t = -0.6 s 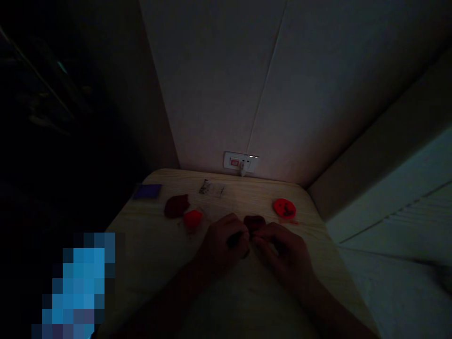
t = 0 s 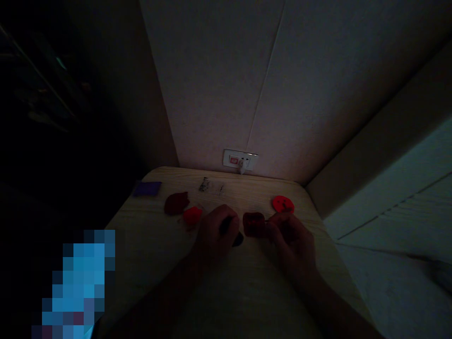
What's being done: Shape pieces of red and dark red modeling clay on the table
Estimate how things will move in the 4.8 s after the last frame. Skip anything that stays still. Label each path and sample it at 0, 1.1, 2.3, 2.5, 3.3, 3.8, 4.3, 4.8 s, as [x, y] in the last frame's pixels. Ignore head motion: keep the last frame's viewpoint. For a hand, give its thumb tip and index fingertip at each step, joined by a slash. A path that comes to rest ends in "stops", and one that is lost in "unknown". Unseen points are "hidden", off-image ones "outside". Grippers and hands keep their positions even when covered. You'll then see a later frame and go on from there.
large black clay lump: [235, 236] [212, 185] stops
small black clay piece: [267, 222] hidden hidden hidden hidden [258, 224] stops
left hand: [238, 218]/[237, 227] [212, 172]/[212, 175] [256, 222]/[260, 228] [255, 225]/[257, 233] [262, 228]/[263, 228] [257, 219]/[256, 234] [258, 221]/[256, 237] [261, 220]/[256, 234]
right hand: [267, 223]/[269, 227] [267, 220]/[257, 222] [265, 223]/[264, 215] [265, 222]/[264, 220] [260, 230]/[260, 225] [259, 231]/[258, 226] [259, 231]/[255, 226] [261, 230]/[259, 223]

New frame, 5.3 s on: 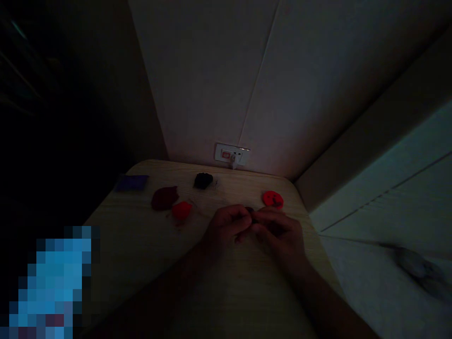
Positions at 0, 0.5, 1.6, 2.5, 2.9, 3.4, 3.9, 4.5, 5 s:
small black clay piece: [253, 219] [254, 219] [254, 215] [255, 214] [255, 213] [268, 206] [264, 205] [256, 216] [258, 223]
left hand: [254, 218]/[248, 226] [255, 217]/[250, 228] [255, 215]/[253, 215] [254, 218]/[253, 210] [254, 214]/[253, 212] [223, 192]/[228, 196] [223, 194]/[228, 200] [256, 213]/[250, 218] [260, 220]/[251, 224]
right hand: [251, 226]/[253, 215] [256, 220]/[252, 220] [252, 221]/[253, 217] [257, 217]/[257, 215] [254, 221]/[256, 209] [270, 207]/[269, 207] [264, 208]/[266, 203] [258, 218]/[255, 214] [259, 223]/[256, 219]

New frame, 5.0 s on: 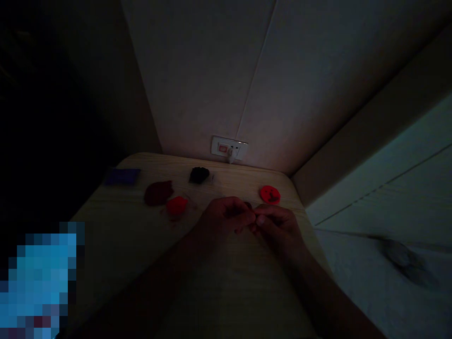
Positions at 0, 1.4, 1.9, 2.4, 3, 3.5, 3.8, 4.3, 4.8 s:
right hand: [257, 218]/[254, 213] [260, 219]/[256, 214] [252, 224]/[253, 218] [249, 225]/[255, 218] [252, 220]/[257, 209] [255, 218]/[257, 214] [253, 220]/[256, 212] [255, 214]/[256, 211] [256, 216]/[256, 215]

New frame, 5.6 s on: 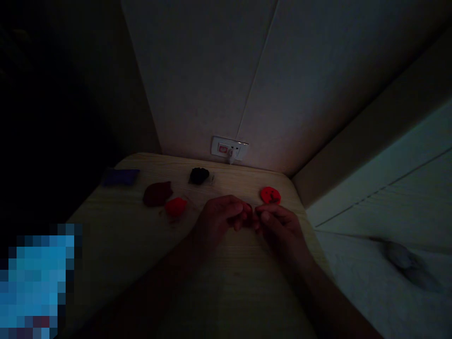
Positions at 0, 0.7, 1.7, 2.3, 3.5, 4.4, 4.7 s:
left hand: [245, 206]/[248, 211] [238, 200]/[247, 210] [236, 198]/[247, 210] [235, 199]/[247, 210] [254, 213]/[250, 217] [251, 209]/[246, 214] [250, 210]/[246, 213]
right hand: [261, 214]/[257, 211] [262, 214]/[260, 211] [258, 217]/[256, 210] [256, 221]/[258, 212] [249, 223]/[250, 217] [252, 220]/[252, 215] [255, 217]/[253, 214]

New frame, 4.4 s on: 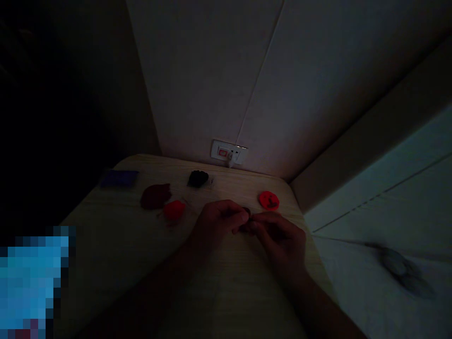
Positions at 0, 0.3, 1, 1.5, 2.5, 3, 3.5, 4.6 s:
left hand: [250, 214]/[245, 219] [250, 215]/[245, 218] [250, 217]/[246, 215] [251, 220]/[247, 215] [256, 224]/[248, 220] [258, 228]/[249, 221] stops
right hand: [250, 225]/[251, 220] [254, 222]/[253, 219] [253, 223]/[250, 221] [252, 222]/[251, 222] [255, 229]/[254, 222] [257, 228]/[255, 224] [253, 230]/[252, 227] [255, 232]/[256, 228]

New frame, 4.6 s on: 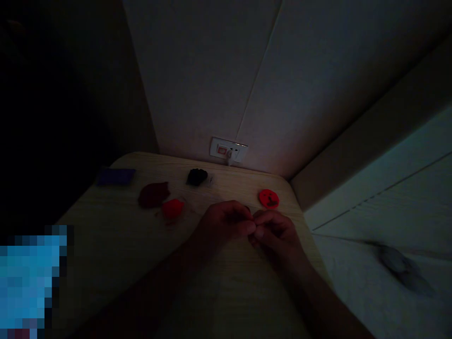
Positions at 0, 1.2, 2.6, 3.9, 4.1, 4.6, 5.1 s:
small black clay piece: [255, 223] [256, 211] [243, 221] stops
left hand: [256, 226]/[250, 221] [220, 195]/[229, 206] [233, 206]/[234, 214] stops
right hand: [254, 231]/[256, 227] [256, 212]/[259, 211] [249, 224]/[247, 225] stops

